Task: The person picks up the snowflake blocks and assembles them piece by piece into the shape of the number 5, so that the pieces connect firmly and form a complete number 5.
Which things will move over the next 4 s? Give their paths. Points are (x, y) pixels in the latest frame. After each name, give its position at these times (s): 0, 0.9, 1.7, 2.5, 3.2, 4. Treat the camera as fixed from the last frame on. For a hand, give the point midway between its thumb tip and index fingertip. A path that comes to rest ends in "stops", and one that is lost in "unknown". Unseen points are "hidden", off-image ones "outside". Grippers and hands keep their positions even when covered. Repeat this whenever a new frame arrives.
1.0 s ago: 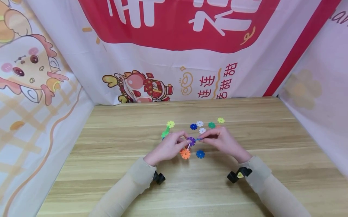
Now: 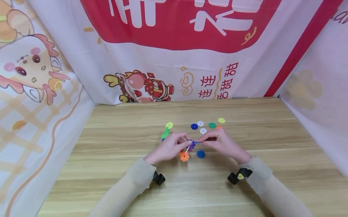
multicolored snowflake block chain: (191, 145) (191, 138) stops
blue snowflake block: (196, 142) (196, 134) (193, 131) (195, 131) (196, 131) (196, 134)
blue snowflake block: (201, 154) (201, 154) (206, 126) (203, 129) stops
left hand: (189, 144) (188, 137) (186, 132) (187, 133) stops
right hand: (196, 142) (197, 154) (204, 126) (201, 127) (203, 127) (204, 128)

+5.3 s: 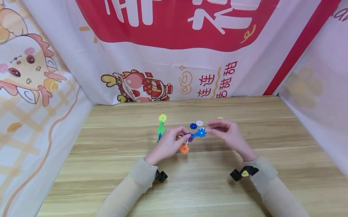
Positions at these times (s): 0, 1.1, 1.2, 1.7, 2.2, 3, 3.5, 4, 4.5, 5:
multicolored snowflake block chain: (190, 139) (189, 138) (189, 138) (188, 138) (188, 138) (188, 137) (187, 139) (186, 145) stops
blue snowflake block: (202, 133) (201, 132) (200, 132) (200, 132) (199, 132) (197, 129) (197, 130) (194, 134) stops
orange snowflake block: hidden (219, 128) (219, 127) (217, 123) (209, 130) (207, 131) (205, 132) (202, 134) stops
right hand: (205, 126) (215, 128) (216, 127) (214, 122) (207, 130) (206, 131) (205, 131) (201, 134) stops

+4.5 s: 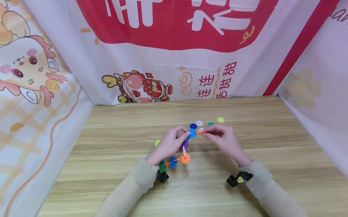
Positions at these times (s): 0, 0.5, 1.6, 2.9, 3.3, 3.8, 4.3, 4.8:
multicolored snowflake block chain: (185, 145) (186, 145) (186, 152) (186, 148) (185, 146) (187, 147) (183, 144) (184, 145)
blue snowflake block: (188, 138) (189, 139) (189, 146) (189, 142) (188, 141) hidden hidden hidden
orange snowflake block: (201, 132) (201, 133) (201, 137) (200, 135) (200, 135) (200, 134) (193, 130) (194, 131)

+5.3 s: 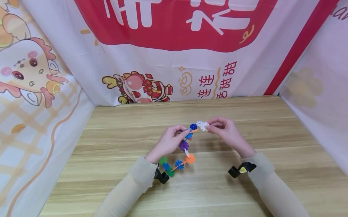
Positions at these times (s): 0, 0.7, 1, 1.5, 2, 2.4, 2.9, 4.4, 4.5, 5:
multicolored snowflake block chain: (184, 145) (183, 146) (184, 146) (184, 147) (184, 148) (191, 148) (190, 149) (186, 150) stops
blue snowflake block: hidden hidden hidden hidden hidden (192, 143) (188, 144) (184, 144) stops
blue snowflake block: (189, 136) (189, 136) (188, 137) (189, 137) (189, 138) (192, 137) (187, 138) (182, 138) stops
orange snowflake block: (194, 131) (194, 131) (194, 132) (195, 132) (194, 134) (196, 130) (191, 132) (185, 132) stops
white snowflake block: (204, 127) (203, 130) (202, 129) (201, 130) (200, 131) (200, 126) (194, 126) (188, 127) stops
right hand: (204, 125) (202, 128) (202, 128) (201, 128) (200, 129) (199, 123) (194, 123) (197, 122) (197, 121) (196, 124)

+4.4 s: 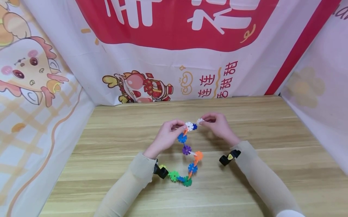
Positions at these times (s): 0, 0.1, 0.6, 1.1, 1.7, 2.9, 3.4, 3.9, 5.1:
white snowflake block: (200, 121) (200, 121) (199, 124) (199, 126) (197, 126) (194, 126) stops
dark blue snowflake block: (195, 127) (195, 127) (195, 127) (195, 127) (195, 127) (195, 127) (194, 124) (197, 125) (201, 124)
right hand: (197, 121) (197, 121) (197, 124) (196, 125) (194, 126) (190, 125) (190, 125) (195, 124) (200, 121)

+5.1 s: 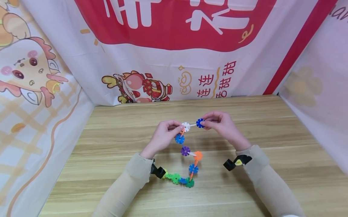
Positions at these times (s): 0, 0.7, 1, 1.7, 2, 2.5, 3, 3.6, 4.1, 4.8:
multicolored snowflake block chain: (185, 151) (185, 152) (190, 150) (192, 148) (192, 150) (191, 151) (192, 151) (192, 151) (192, 152) (192, 156)
blue snowflake block: (183, 145) (182, 146) (186, 145) (187, 144) (187, 146) (186, 147) (187, 148) (187, 148) (186, 148) (187, 152)
blue snowflake block: (180, 139) (180, 139) (182, 139) (183, 140) (182, 142) (182, 143) (182, 144) (182, 144) (181, 144) (181, 149)
orange snowflake block: (182, 133) (182, 133) (184, 133) (184, 134) (182, 135) (182, 137) (182, 137) (182, 137) (181, 137) (181, 142)
white snowflake block: (185, 127) (186, 128) (187, 126) (186, 128) (185, 130) (184, 131) (184, 132) (184, 131) (183, 131) (182, 136)
dark blue snowflake block: (200, 123) (198, 125) (198, 121) (194, 119) (194, 121) (192, 122) (193, 122) (192, 122) (192, 123) (190, 125)
green snowflake block: hidden hidden hidden hidden hidden (212, 125) (211, 124) (205, 121) (200, 123) (196, 125)
left hand: (181, 127) (182, 128) (182, 127) (186, 120) (188, 121) (186, 122) stops
right hand: (199, 121) (196, 122) (196, 118) (194, 118) (194, 119) (207, 118) (208, 124) (204, 121) (199, 124) (195, 126)

